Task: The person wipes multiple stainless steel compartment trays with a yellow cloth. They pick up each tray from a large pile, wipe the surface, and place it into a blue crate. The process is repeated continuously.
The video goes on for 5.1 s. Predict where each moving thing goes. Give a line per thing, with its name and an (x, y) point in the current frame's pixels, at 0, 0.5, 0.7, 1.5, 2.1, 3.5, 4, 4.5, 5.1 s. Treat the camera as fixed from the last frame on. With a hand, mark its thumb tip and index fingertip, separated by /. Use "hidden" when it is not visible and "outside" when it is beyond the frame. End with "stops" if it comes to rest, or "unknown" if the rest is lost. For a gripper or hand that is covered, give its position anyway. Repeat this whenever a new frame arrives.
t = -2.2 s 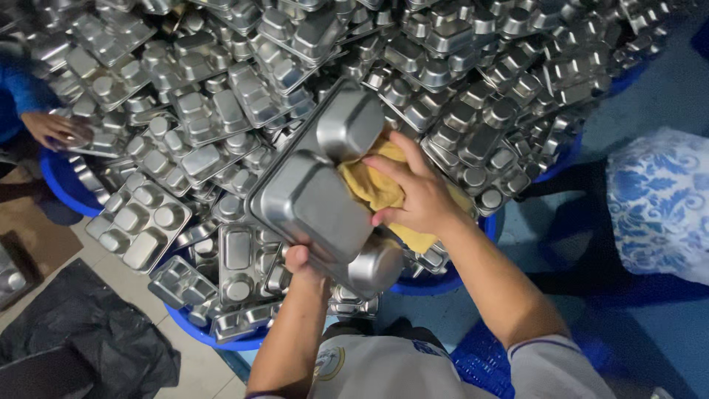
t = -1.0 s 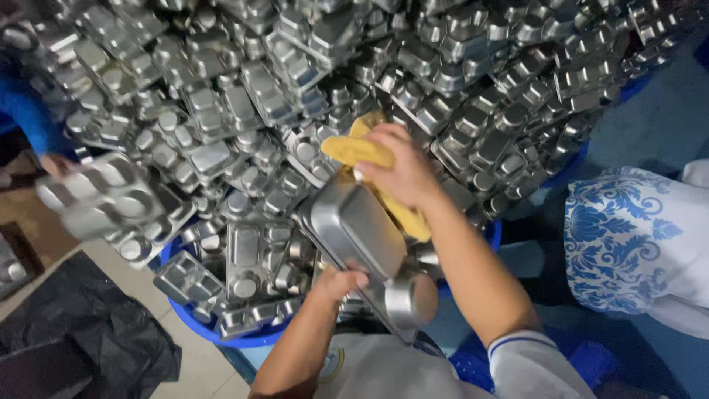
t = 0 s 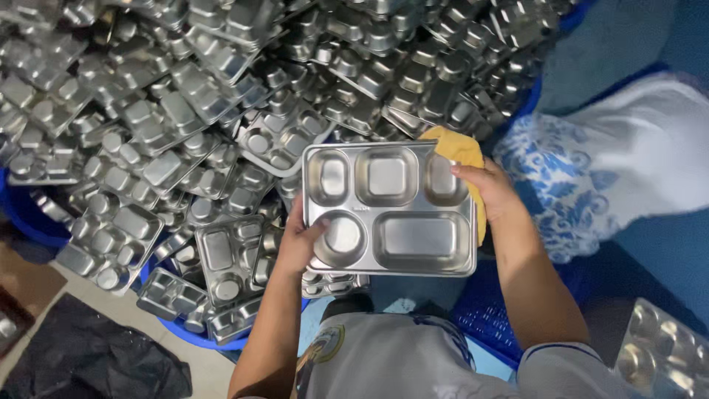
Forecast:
yellow cloth: (463, 161) (600, 238) (682, 294) outside (694, 377) (612, 348) (403, 304) (288, 340) (260, 287)
steel compartment tray: (390, 208) (450, 247) (506, 289) (597, 327) (592, 336) (564, 355) stops
left hand: (324, 228)/(317, 198) (421, 242)/(426, 227) (490, 267)/(490, 263) (615, 308)/(620, 272) (638, 337)/(672, 305) (570, 330)/(577, 307) (361, 313)/(370, 292) (270, 342)/(274, 327) (253, 303)/(249, 285)
right hand: (457, 168)/(451, 155) (589, 235)/(595, 227) (682, 299)/(694, 298) (671, 314)/(703, 311) (643, 327)/(640, 332) (654, 368)/(644, 333) (457, 297)/(456, 284) (322, 333)/(316, 304) (261, 281)/(264, 262)

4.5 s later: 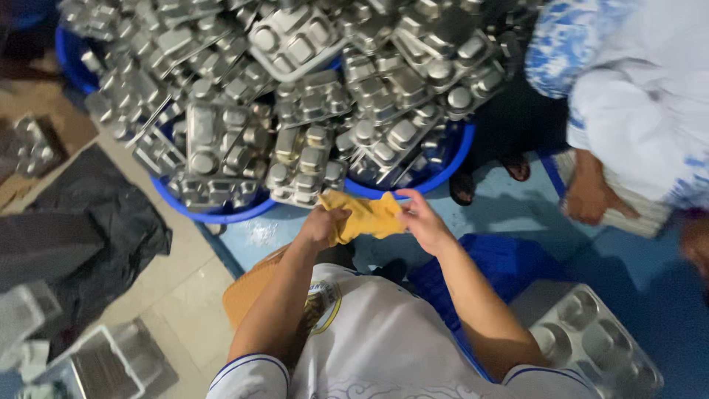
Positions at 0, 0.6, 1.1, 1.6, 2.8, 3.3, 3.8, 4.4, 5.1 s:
yellow cloth: (363, 216) (337, 180) (346, 165) (347, 183) (378, 87) (253, 80) (288, 75) (265, 132) (281, 129)
steel compartment tray: (314, 98) (314, 98) (314, 98) (333, 119) (267, 80) (273, 53) (247, 32) (224, 41) (204, 40)
left hand: (349, 212)/(353, 204) (328, 192)/(328, 177) (324, 150)/(311, 144) (301, 134)/(308, 142) (231, 101)/(250, 78) (239, 106)/(291, 80) (260, 122)/(243, 42) (207, 88)/(218, 43) (147, 83)/(166, 27)
right hand: (397, 217)/(396, 195) (340, 175)/(346, 161) (356, 162)/(349, 161) (356, 179)/(352, 177) (383, 82)/(376, 79) (258, 130)/(237, 78) (275, 62)/(290, 34) (277, 169)/(250, 108) (287, 152)/(285, 102)

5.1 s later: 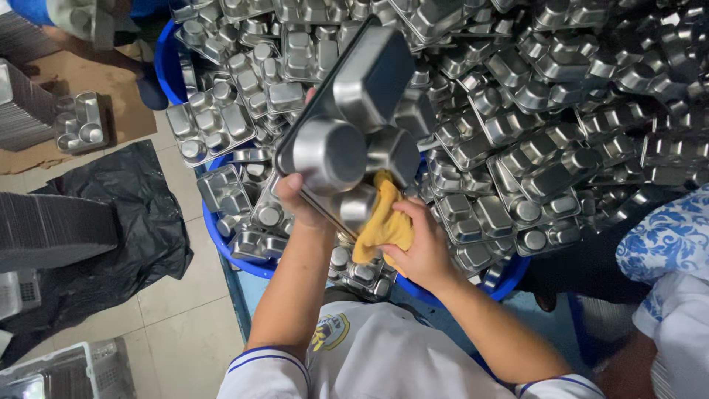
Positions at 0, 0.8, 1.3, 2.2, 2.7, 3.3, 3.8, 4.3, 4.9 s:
yellow cloth: (383, 224) (395, 185) (412, 200) (452, 183) (474, 181) (441, 179) (444, 179) (417, 206) (373, 214)
steel compartment tray: (354, 133) (369, 140) (368, 174) (379, 188) (361, 180) (410, 189) (399, 228) (364, 191) (379, 173)
left hand: (297, 173)/(319, 107) (330, 224)/(338, 120) (315, 223)/(335, 146) (327, 230)/(369, 161) (271, 213)/(308, 178) (373, 267)/(392, 194) (373, 283)/(400, 219) (328, 234)/(352, 183) (312, 206)/(336, 171)
right hand: (379, 246)/(400, 204) (391, 207)/(390, 165) (405, 203)/(419, 183) (432, 177)/(442, 149) (481, 154)/(475, 147) (474, 153)/(480, 123) (436, 138)/(439, 119) (437, 182)/(426, 166) (372, 229)/(378, 179)

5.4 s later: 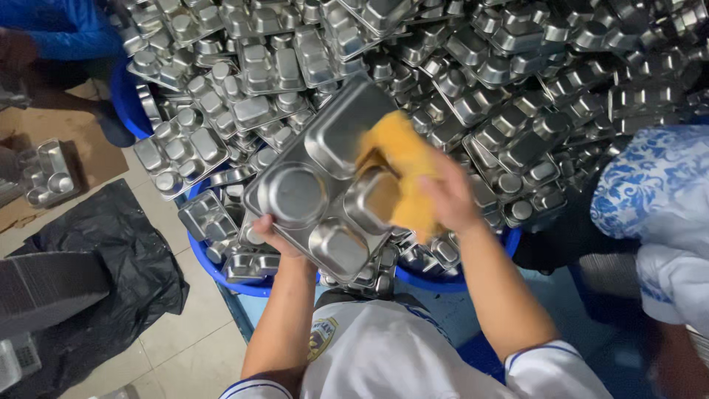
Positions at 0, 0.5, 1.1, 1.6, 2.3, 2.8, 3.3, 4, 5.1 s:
yellow cloth: (404, 168) (421, 172) (371, 254) (459, 162) (492, 169) (488, 184) (364, 275) outside (488, 346)
steel compartment tray: (330, 177) (338, 190) (329, 182) (382, 212) (393, 143) (379, 157) (435, 119) (544, 320) outside
left hand: (262, 215)/(281, 174) (265, 227)/(287, 189) (256, 229)/(275, 191) (322, 274)/(359, 203) (327, 207)/(309, 162) (310, 194)/(325, 177) (353, 185)/(360, 158) (463, 254)/(469, 254) (484, 345)/(476, 313)
right hand: (424, 186)/(416, 159) (431, 152)/(426, 145) (401, 218)/(386, 211) (487, 146)/(469, 133) (478, 169)/(494, 143) (525, 182)/(509, 160) (384, 255)/(393, 240) outside/(588, 397) (492, 348)/(503, 339)

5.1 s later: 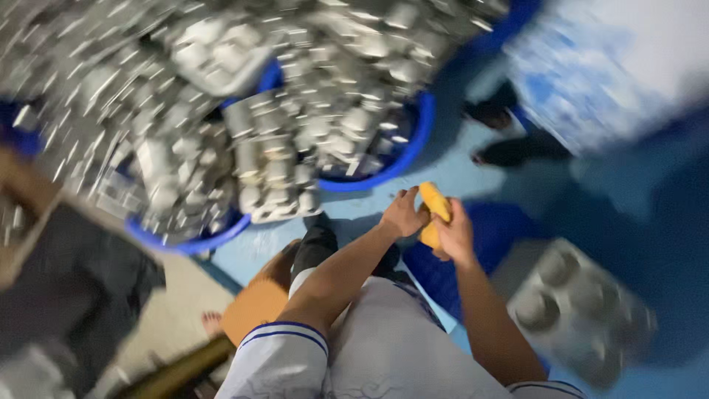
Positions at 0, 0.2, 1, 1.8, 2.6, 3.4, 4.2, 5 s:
yellow cloth: (433, 213) (364, 193) (273, 182) (299, 165) (296, 162) (213, 153) (228, 138) (223, 161)
steel compartment tray: (271, 175) (271, 175) (237, 157) (280, 156) (222, 123) (143, 114) (123, 120) (122, 139)
left hand: (427, 214)/(414, 187) (356, 190)/(338, 171) (250, 196)/(247, 195) (258, 189)/(259, 192) (203, 162)/(215, 163) (111, 158)/(127, 165) (115, 169)/(146, 170) (131, 186)/(152, 173)
right hand: (435, 213)/(445, 200) (360, 188)/(362, 176) (275, 172)/(274, 168) (310, 160)/(301, 154) (311, 167)/(301, 152) (225, 132)/(211, 128) (228, 119)/(220, 112) (221, 150)/(223, 137)

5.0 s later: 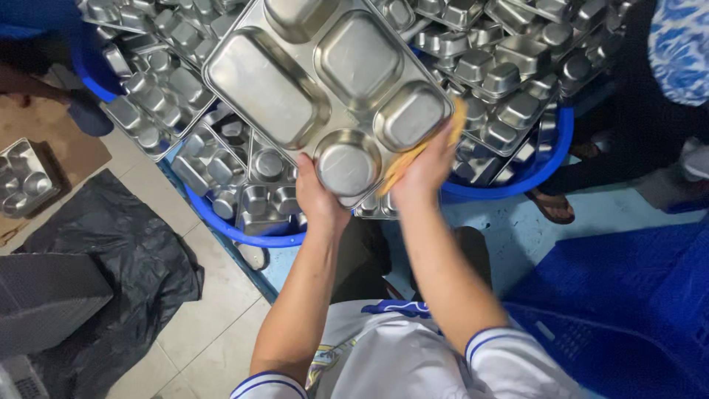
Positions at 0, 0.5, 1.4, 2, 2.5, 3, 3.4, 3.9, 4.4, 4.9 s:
yellow cloth: (427, 150) (362, 132) (404, 118) (392, 152) (412, 196) (477, 146) (448, 90) (479, 106) (418, 123) (388, 133)
steel compartment tray: (329, 83) (313, 73) (325, 82) (356, 91) (339, 89) (370, 91) (392, 97) (413, 113) (401, 112) (384, 116)
left hand: (297, 158)/(324, 148) (299, 163)/(325, 145) (305, 163)/(330, 152) (343, 159)/(368, 158) (307, 158)/(331, 138) (324, 162)/(349, 153) (341, 167)/(369, 168) (347, 175)/(368, 178) (350, 175)/(370, 178) (349, 181)/(362, 197)
right hand: (443, 129)/(432, 118) (341, 182)/(368, 128) (398, 158)/(392, 130) (382, 166)/(380, 147) (418, 206)/(417, 186) (497, 114)/(478, 110) (490, 113)/(506, 70) (450, 119)/(480, 58) (419, 130)/(435, 107) (378, 146)/(404, 97)

